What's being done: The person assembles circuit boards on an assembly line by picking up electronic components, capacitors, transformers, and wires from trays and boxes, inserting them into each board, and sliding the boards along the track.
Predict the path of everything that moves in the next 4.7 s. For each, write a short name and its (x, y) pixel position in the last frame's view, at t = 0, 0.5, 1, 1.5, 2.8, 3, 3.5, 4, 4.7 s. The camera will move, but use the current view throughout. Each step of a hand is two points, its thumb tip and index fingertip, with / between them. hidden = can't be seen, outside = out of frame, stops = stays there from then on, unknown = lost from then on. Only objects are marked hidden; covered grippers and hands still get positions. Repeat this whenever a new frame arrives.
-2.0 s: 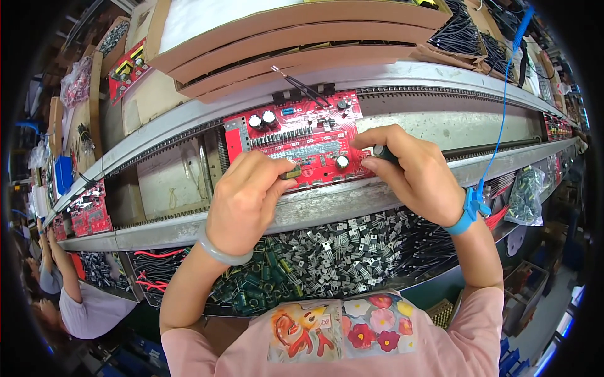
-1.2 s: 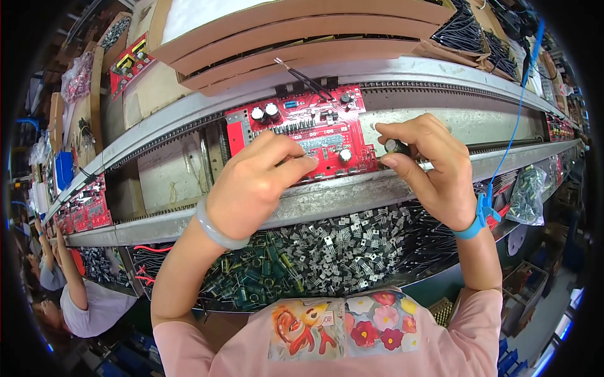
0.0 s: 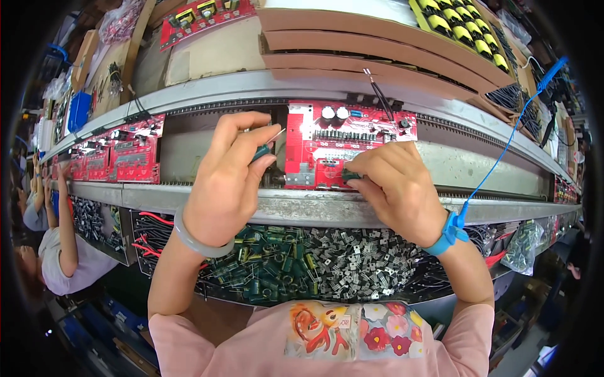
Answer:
green capacitor: (351, 174) (345, 170) hidden hidden hidden hidden (335, 172) stops
green capacitor: (261, 153) (276, 149) (289, 145) (300, 149) hidden hidden hidden (313, 144) (313, 144)
yellow transformer: hidden hidden hidden hidden hidden (423, 14) (473, 19) (519, 34) (373, 154)
yellow transformer: hidden hidden hidden hidden hidden (426, 35) (479, 46) (526, 65) hidden
left hand: (262, 159)/(276, 130) (262, 161)/(275, 141) (284, 157)/(286, 136) (292, 157)/(297, 144) (295, 164)/(312, 146) (292, 167)/(310, 151) (290, 173)/(318, 147) outside outside
right hand: (361, 183)/(357, 169) (354, 180)/(352, 169) (339, 182)/(339, 172) (334, 186)/(335, 175) (335, 184)/(337, 181) (345, 170)/(351, 153) (400, 18)/(413, 12) (527, 33)/(502, 12) (380, 169)/(369, 146)

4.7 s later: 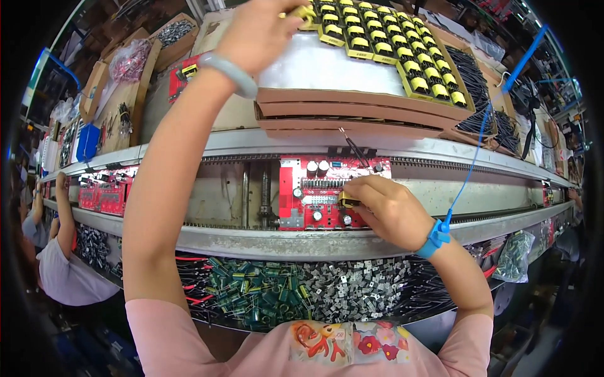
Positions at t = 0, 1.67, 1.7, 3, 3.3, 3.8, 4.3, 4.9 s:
yellow transformer: (302, 14) (316, 198) stops
black wire: hidden hidden hidden hidden hidden (152, 251) (156, 243) (160, 210)
left hand: (285, 21)/(294, 5) (303, 211)/(318, 189) (302, 211)/(317, 189) (273, 223)/(292, 200) (158, 262)/(164, 253) (160, 265)/(162, 260) (144, 252)/(145, 247) (174, 230)/(176, 213)
right hand: (357, 210)/(346, 192) (366, 207)/(362, 186) (370, 206)/(367, 185) (391, 208)/(376, 189) (389, 211)/(372, 187) (383, 206)/(373, 186) (384, 209)/(377, 190) (384, 214)/(376, 193)

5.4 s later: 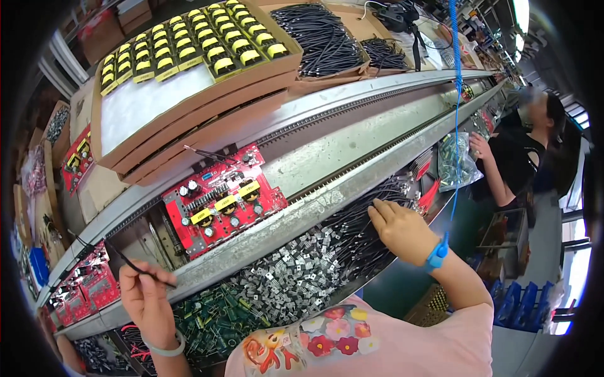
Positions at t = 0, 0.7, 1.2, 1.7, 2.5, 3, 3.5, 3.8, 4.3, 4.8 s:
black wire: (132, 265) (171, 245) (201, 247) (228, 257) (249, 259) (249, 259) (245, 256) (224, 274) (188, 214) (186, 213)
black wire: (375, 205) (400, 198) (324, 205) (267, 189) (194, 200) (187, 198) (208, 213) (207, 214) (184, 206) (184, 206)
left hand: (141, 274)/(141, 264) (198, 245)/(197, 236) (211, 245)/(206, 237) (221, 249)/(229, 231) (171, 208)/(174, 183) (173, 201)/(177, 192) (174, 215)/(179, 202) (173, 216)/(182, 203) (155, 213)/(155, 198) (172, 211)/(175, 199)
right hand: (380, 229)/(377, 221) (388, 206)/(384, 195) (325, 207)/(321, 194) (268, 201)/(267, 182) (217, 210)/(210, 195) (218, 205)/(205, 193) (253, 246)/(230, 248) (242, 254)/(215, 257) (200, 231)/(209, 219) (210, 231)/(209, 226)

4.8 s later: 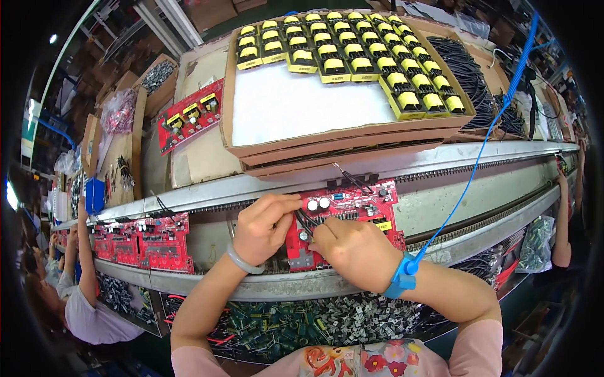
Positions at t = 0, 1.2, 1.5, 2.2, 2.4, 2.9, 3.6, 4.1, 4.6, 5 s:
red circuit board: (343, 215) (343, 215) (343, 215) (345, 223) (347, 222) (454, 201) (524, 168) (526, 183) stops
red circuit board: (165, 244) (165, 244) (165, 244) (165, 244) (165, 244) (165, 244) (165, 244) (165, 244) (240, 229) (323, 217)
red circuit board: (126, 244) (126, 244) (126, 244) (126, 244) (126, 244) (126, 244) (136, 234) (143, 236) (173, 233) (226, 226)
black wire: (306, 223) (303, 220) (303, 219) (318, 234) (318, 234) hidden hidden hidden hidden hidden
left hand: (286, 212)/(296, 204) (286, 214)/(291, 207) (285, 211)/(288, 205) (278, 213)/(290, 205) (281, 213)/(295, 201) (390, 217)/(408, 196) (111, 233)/(112, 233) (122, 240)/(120, 236) (144, 240)/(142, 236) (181, 237)/(180, 234)
right hand: (323, 249)/(326, 244) (323, 251)/(325, 249) (323, 250)/(326, 249) (289, 283)/(288, 272) (285, 278)/(290, 263) (417, 234)/(421, 228) (509, 182)/(512, 182) (459, 254)/(457, 238) (406, 317)/(387, 303) (390, 311)/(387, 308)

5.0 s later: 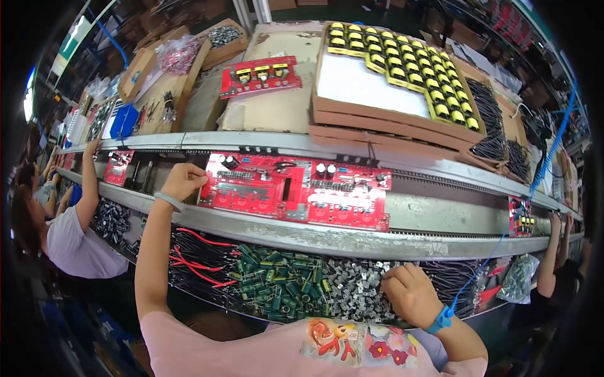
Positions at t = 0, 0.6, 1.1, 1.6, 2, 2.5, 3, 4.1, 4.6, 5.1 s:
red circuit board: (346, 195) (381, 199) stops
red circuit board: (250, 184) (285, 186) stops
small transistor: hidden (386, 271) (407, 230) (403, 228) (400, 229) hidden hidden hidden hidden hidden
small transistor: hidden hidden (365, 296) (375, 287) (375, 298) (390, 264) (391, 225) (393, 227) hidden hidden
small transistor: hidden hidden hidden hidden hidden hidden hidden (380, 276) (384, 227) (382, 224)
left hand: (205, 180)/(203, 177) (341, 290)/(357, 275) (357, 298)/(365, 294) (370, 285)/(376, 280) (369, 297)/(377, 286) (380, 270)/(381, 263) (389, 228)/(387, 224) (387, 229)/(390, 224) (364, 275)/(368, 264) (365, 278)/(368, 266)
right hand: (387, 291)/(387, 286) (389, 277)/(393, 265) (409, 231)/(415, 227) (407, 229)/(411, 226) (408, 235)/(407, 230) (394, 287)/(389, 276) (387, 288)/(389, 283) (388, 289)/(385, 277) (388, 230)/(392, 227) (389, 225)/(391, 224)

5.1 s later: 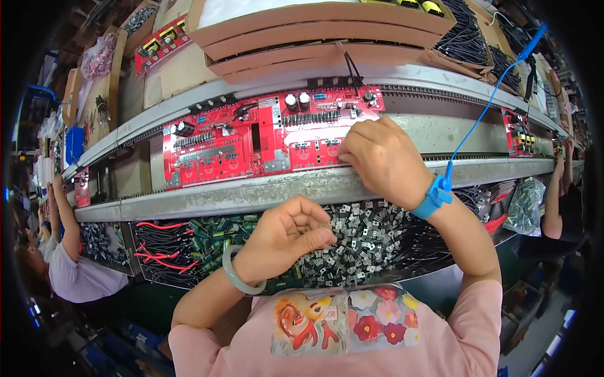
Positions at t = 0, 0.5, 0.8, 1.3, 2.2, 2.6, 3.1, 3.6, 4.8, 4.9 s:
small transistor: (333, 232) (315, 196) (320, 164) (326, 163) hidden hidden hidden hidden hidden hidden
small transistor: hidden hidden hidden hidden (315, 220) (326, 227) (297, 173) (290, 170) hidden hidden
left hand: (327, 233)/(332, 216) (313, 205)/(311, 198) (311, 172)/(314, 162) (320, 166)/(322, 159) (307, 230)/(314, 218) (318, 234)/(317, 230) (283, 180)/(295, 165) (283, 172)/(284, 166) (256, 247)/(270, 232) (258, 246)/(269, 231)
right hand: (350, 158)/(351, 156) (351, 169)/(349, 165) (346, 256)/(336, 244) (351, 256)/(346, 248) (364, 230)/(357, 222) (366, 222)/(353, 212) (363, 228)/(340, 213) (358, 234)/(342, 224) (323, 163)/(325, 160) (322, 162)/(325, 159)

